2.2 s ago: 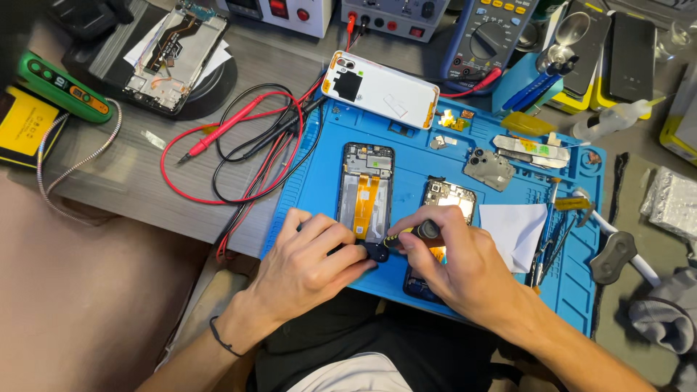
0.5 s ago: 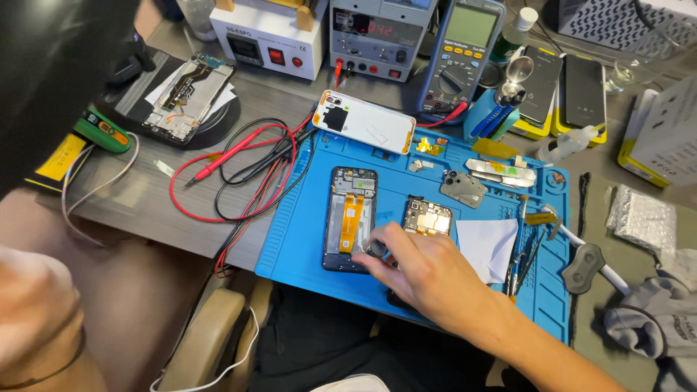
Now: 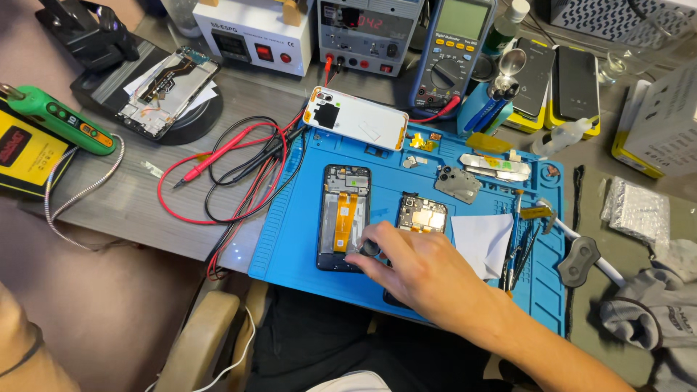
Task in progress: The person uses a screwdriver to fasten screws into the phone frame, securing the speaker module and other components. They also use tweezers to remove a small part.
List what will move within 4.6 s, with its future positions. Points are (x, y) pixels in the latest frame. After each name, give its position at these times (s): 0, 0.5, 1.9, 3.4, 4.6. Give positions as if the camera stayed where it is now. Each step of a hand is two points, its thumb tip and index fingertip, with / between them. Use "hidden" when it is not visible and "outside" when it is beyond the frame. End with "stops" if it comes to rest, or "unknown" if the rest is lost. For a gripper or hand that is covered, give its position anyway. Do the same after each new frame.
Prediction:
black and yellow precision screwdriver: (369, 248) (357, 240) (354, 245) (355, 236) (477, 204)
right hand: (353, 262)/(370, 243) (354, 255)/(363, 234) (345, 266)/(352, 241) (359, 256)/(366, 224) (466, 207)/(526, 202)

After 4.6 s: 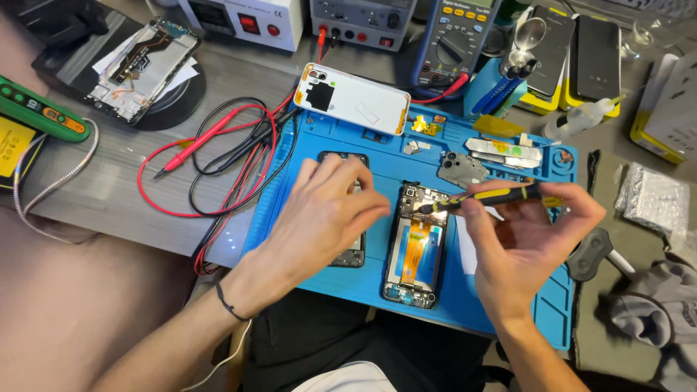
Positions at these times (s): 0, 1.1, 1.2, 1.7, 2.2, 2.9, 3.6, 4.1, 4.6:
black and yellow precision screwdriver: (487, 198) (540, 188) (540, 187) (420, 241) (364, 245) (358, 245) (345, 252) (332, 258) (329, 258)
left hand: (387, 212)/(381, 208) (307, 94)/(318, 100) (309, 93)/(319, 94) (346, 269)/(341, 216) (337, 269)/(325, 230) (336, 266)/(325, 236) stops
right hand: (474, 201)/(543, 197) (542, 183)/(611, 190) (540, 183)/(610, 189) (409, 250)/(463, 234) (356, 260)/(380, 239) (329, 248)/(366, 247) (329, 269)/(350, 262) (321, 274)/(342, 267) (330, 277)/(335, 262)

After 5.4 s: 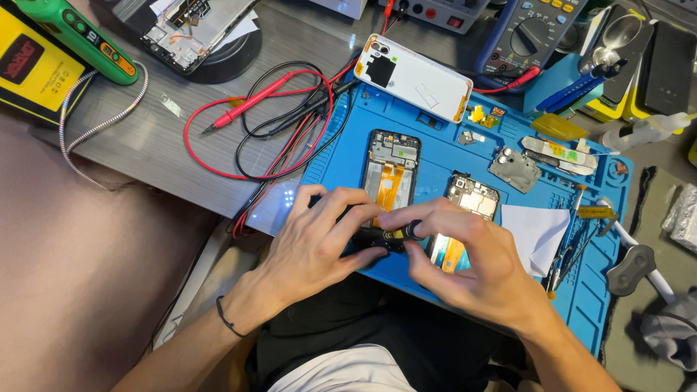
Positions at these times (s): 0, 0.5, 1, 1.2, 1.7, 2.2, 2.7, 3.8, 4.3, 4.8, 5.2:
black and yellow precision screwdriver: (402, 232) (404, 229) (405, 227) (409, 226) (451, 227) (520, 234) (466, 217) (381, 243) (383, 237) (379, 244) (381, 242)
left hand: (385, 248)/(376, 215) (385, 249)/(375, 217) (384, 249)/(375, 218) (385, 250)/(374, 219) (382, 231)/(377, 227) (397, 76)/(399, 71) (377, 214)/(377, 200) (363, 247)/(363, 232) stops
right hand: (398, 255)/(417, 234) (401, 246)/(423, 228) (400, 242)/(425, 233) (397, 244)/(428, 234) (442, 238)/(509, 241) (506, 240)/(600, 251) (459, 231)/(518, 219) (383, 263)/(397, 253) (385, 249)/(401, 231) (388, 262)/(393, 248) (385, 262)/(399, 248)

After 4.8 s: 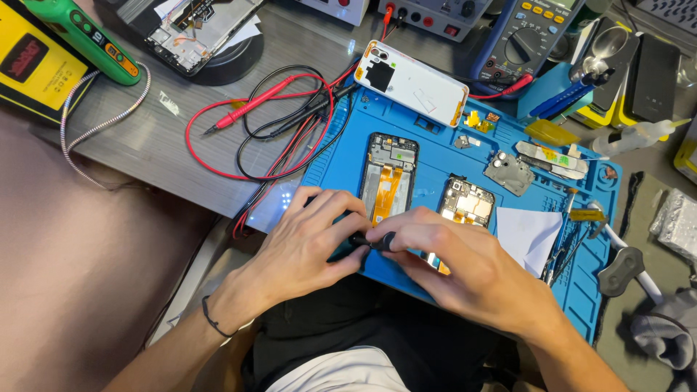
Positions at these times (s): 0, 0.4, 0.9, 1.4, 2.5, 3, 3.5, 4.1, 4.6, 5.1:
black and yellow precision screwdriver: (380, 242) (382, 240) (387, 233) (399, 237) (414, 233) (400, 246) (403, 249) (417, 249) (398, 246) (397, 233)
right hand: (389, 259)/(394, 246) (385, 260)/(400, 246) (388, 256)/(407, 236) (390, 250)/(420, 242) (400, 247)/(425, 243) (397, 263)/(414, 251) (402, 257)/(413, 250) (401, 264)/(404, 233) (395, 263)/(391, 233) (390, 251)/(401, 231)

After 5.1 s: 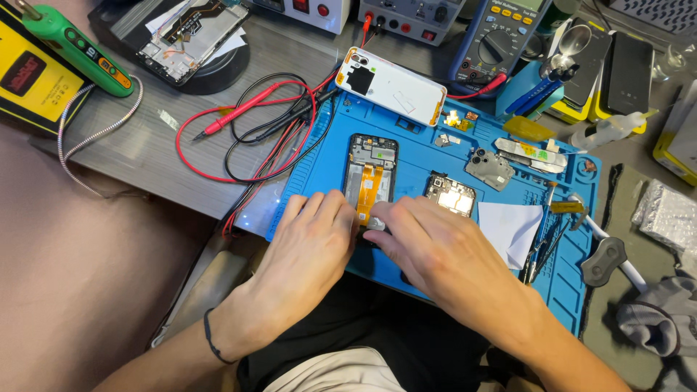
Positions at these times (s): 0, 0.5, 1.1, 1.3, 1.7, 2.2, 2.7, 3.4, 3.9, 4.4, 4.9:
black and yellow precision screwdriver: (376, 224) (373, 236) (382, 238) (388, 234) (393, 234) (396, 235) (385, 232) (432, 219) (477, 218) (464, 220) (418, 227)
left hand: (348, 234)/(348, 229) (352, 239)/(348, 234) (359, 249)/(354, 229) (360, 245)/(353, 231) (362, 190)/(351, 189) (366, 81)/(366, 88) (357, 205)/(362, 205) (379, 230)/(371, 229) (378, 88)/(370, 85) (366, 183)/(363, 174) (371, 255)/(364, 232)
right hand: (370, 242)/(379, 223) (380, 248)/(370, 218) (379, 251)/(371, 227) (375, 244)/(390, 226) (384, 245)/(386, 220) (382, 245)/(389, 218) (377, 240)/(373, 213) (424, 222)/(442, 192) (475, 217)/(504, 198) (452, 221)/(489, 195) (405, 232)/(426, 205)

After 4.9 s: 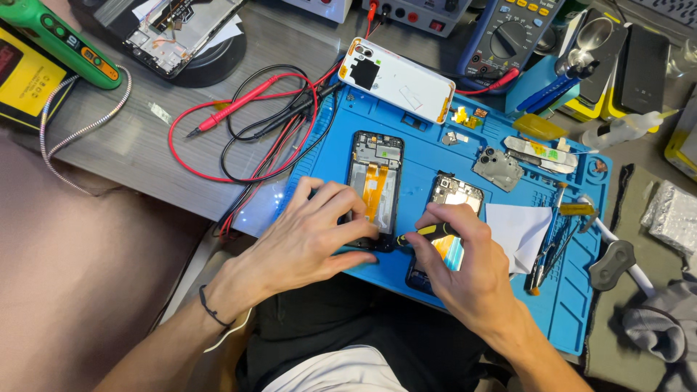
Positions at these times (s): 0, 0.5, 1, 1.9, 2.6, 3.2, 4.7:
black and yellow precision screwdriver: (427, 233) (421, 238) (399, 237) (414, 240) (421, 241) (441, 241) (371, 227)
left hand: (376, 260)/(369, 236) (374, 253)/(367, 237) (375, 252)/(365, 236) (372, 252)/(368, 239) (378, 261)/(369, 237) (390, 236)/(377, 234) (335, 244)/(339, 227)
right hand: (412, 237)/(436, 210) (398, 238)/(428, 215) (382, 238)/(404, 241) (388, 256)/(418, 232) (395, 246)/(414, 218) (429, 236)/(455, 225) (360, 222)/(376, 223)

